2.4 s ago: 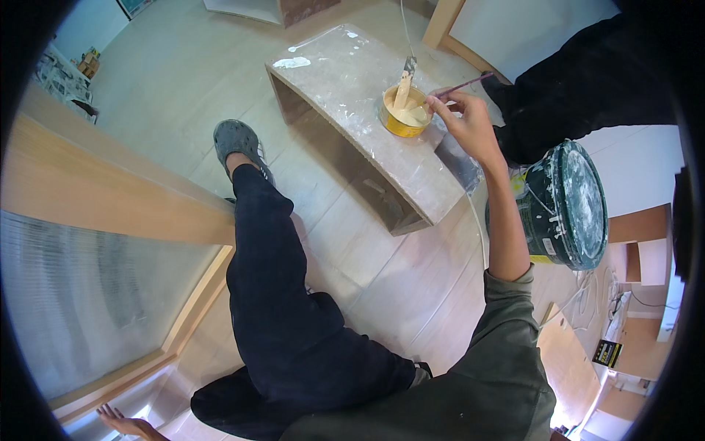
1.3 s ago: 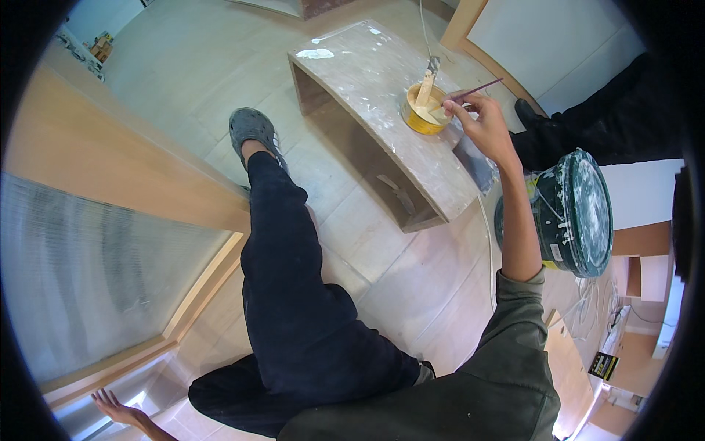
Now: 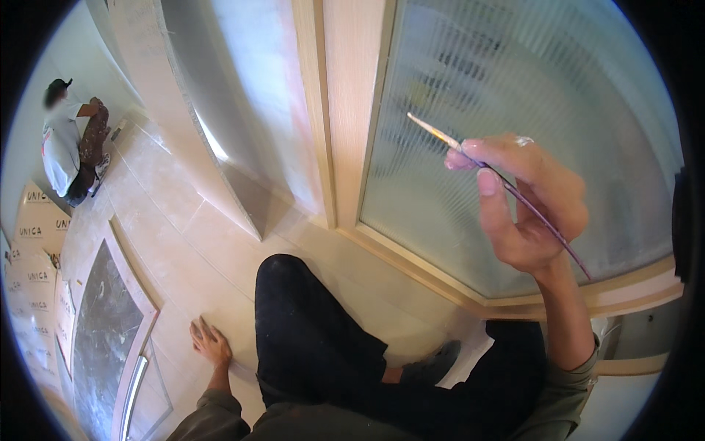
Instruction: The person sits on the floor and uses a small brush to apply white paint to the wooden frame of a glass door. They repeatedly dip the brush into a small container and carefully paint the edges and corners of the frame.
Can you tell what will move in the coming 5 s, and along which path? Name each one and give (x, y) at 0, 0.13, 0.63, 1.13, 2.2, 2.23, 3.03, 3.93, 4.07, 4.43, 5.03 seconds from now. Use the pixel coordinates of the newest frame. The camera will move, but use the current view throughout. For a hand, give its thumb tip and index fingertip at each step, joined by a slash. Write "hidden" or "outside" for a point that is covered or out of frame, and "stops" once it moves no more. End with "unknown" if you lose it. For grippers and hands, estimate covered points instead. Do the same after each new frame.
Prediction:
small purple-handled paintbrush: (506, 182) (489, 152) (460, 116) (454, 104) (451, 115) (451, 115) (445, 133) (441, 159) (442, 161) (436, 163) (437, 165)
right hand: (482, 167)/(469, 147) (479, 137)/(457, 110) (452, 109)/(431, 82) (448, 102)/(426, 73) (443, 108)/(420, 86) (443, 109)/(421, 86) (433, 125)/(409, 107) (432, 142)/(403, 126) (434, 146)/(404, 128) (435, 152)/(403, 131) (437, 152)/(402, 131)

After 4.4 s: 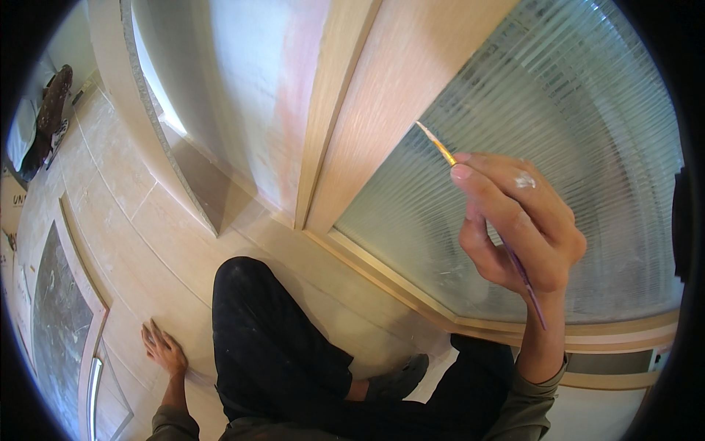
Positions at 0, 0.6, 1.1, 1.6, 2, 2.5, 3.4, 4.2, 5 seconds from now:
small purple-handled paintbrush: (488, 217) (488, 219) (504, 211) (524, 192) (535, 181) (534, 185) (533, 187) (512, 207) (487, 225)
right hand: (480, 195)/(463, 170) (481, 195)/(461, 169) (494, 186)/(478, 154) (509, 165)/(504, 131) (519, 159)/(518, 122) (521, 161)/(520, 123) (514, 157)/(523, 121) (499, 172)/(501, 148) (473, 188)/(472, 165)

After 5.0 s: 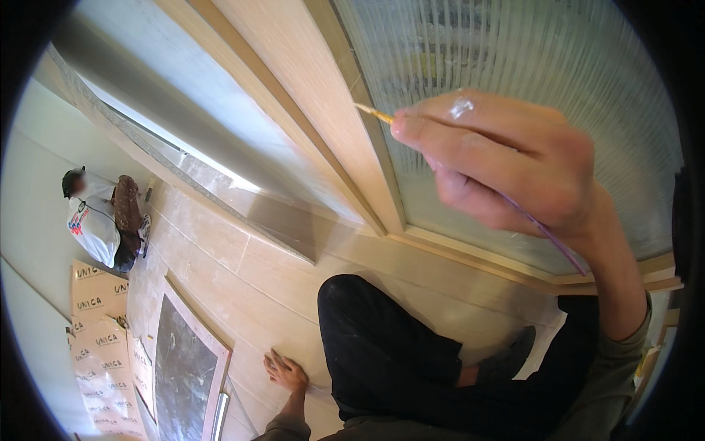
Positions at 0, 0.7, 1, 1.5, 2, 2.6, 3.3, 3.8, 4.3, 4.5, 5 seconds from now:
small purple-handled paintbrush: (479, 181) (478, 200) (482, 176) (476, 144) (476, 156) (480, 156) (476, 144) (473, 132) (475, 124) (479, 149) (482, 174)
right hand: (455, 148)/(423, 133) (455, 168)/(428, 156) (474, 155)/(421, 137) (474, 115)/(411, 97) (475, 125)/(415, 110) (471, 127)/(419, 113) (464, 117)/(409, 97) (455, 106)/(402, 78) (459, 103)/(407, 79) (467, 122)/(416, 103) (470, 145)/(422, 133)

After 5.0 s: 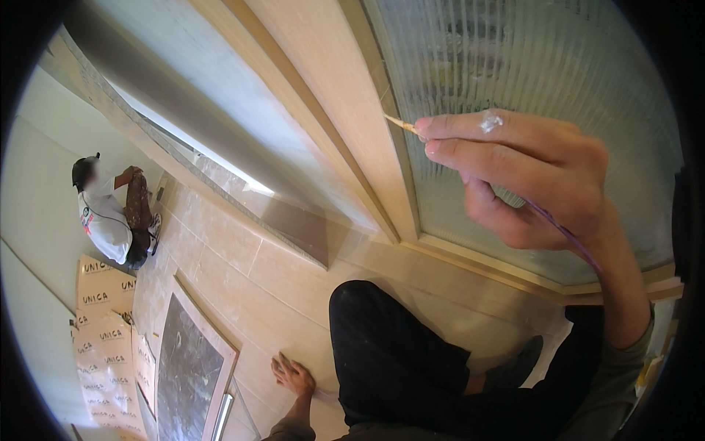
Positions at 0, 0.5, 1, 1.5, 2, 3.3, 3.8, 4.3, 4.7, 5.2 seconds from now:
small purple-handled paintbrush: (502, 185) (505, 183) (503, 199) (500, 204) (499, 207) (504, 165) (573, 302) (597, 362) (586, 386) hidden
left hand: (294, 362)/(279, 354) (292, 362)/(279, 353) (293, 361)/(279, 354) (293, 362)/(279, 353) (293, 361)/(279, 353) (296, 361)/(281, 353) (299, 355)/(284, 348) (332, 287)/(337, 281) (333, 286)/(323, 270) (253, 172)/(254, 152)
right hand: (491, 157)/(448, 144) (489, 160)/(451, 150) (486, 170)/(452, 162) (480, 176)/(447, 170) (481, 174)/(451, 169) (480, 145)/(449, 126) (547, 279)/(541, 276) (587, 341)/(589, 349) (579, 369)/(579, 376) unknown

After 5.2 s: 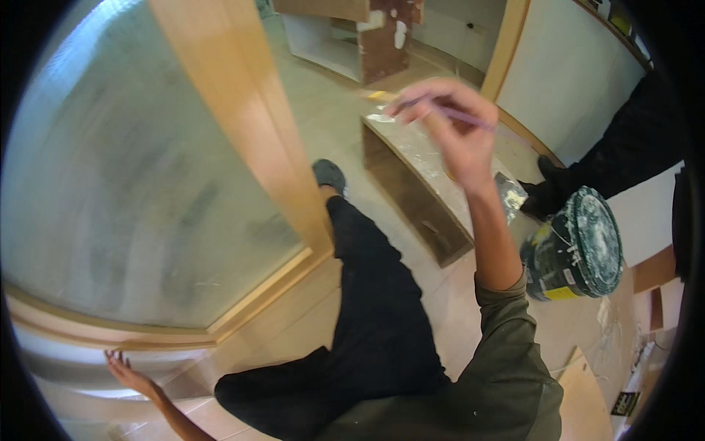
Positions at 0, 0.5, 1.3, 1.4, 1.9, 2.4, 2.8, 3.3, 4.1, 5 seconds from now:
small purple-handled paintbrush: (443, 111) (493, 147) (484, 148) (484, 148) (484, 148) (494, 147) (489, 118) (179, 285) (145, 288) (140, 284)
left hand: (112, 358)/(107, 348) (101, 341)/(96, 334) (100, 339)/(96, 333) (100, 339)/(96, 332) (101, 339)/(97, 334) (102, 340)/(98, 333) (112, 355)/(107, 341) (222, 416)/(214, 415) outside outside
right hand: (410, 118)/(397, 105) (479, 153)/(479, 157) (471, 154)/(476, 159) (471, 154)/(475, 159) (471, 154)/(476, 159) (478, 154)/(481, 162) (479, 120)/(471, 119) (179, 289)/(164, 292) (143, 281)/(130, 291) (140, 280)/(129, 290)

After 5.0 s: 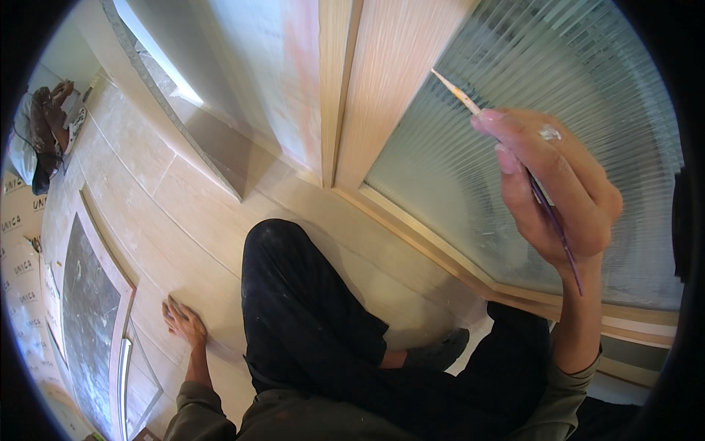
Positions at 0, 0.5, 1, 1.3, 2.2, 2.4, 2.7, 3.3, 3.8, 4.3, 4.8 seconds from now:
small purple-handled paintbrush: (525, 169) (528, 165) (532, 163) (536, 158) (553, 145) (562, 138) (564, 133) (554, 140) (544, 150) (533, 161) (518, 172)
right hand: (512, 145)/(492, 117) (511, 143)/(491, 112) (514, 142)/(495, 109) (518, 139)/(499, 103) (532, 127)/(516, 84) (539, 123)/(525, 76) (543, 120)/(532, 69) (536, 122)/(524, 79) (528, 125)/(513, 92) (517, 135)/(503, 107) (502, 146)/(484, 122)

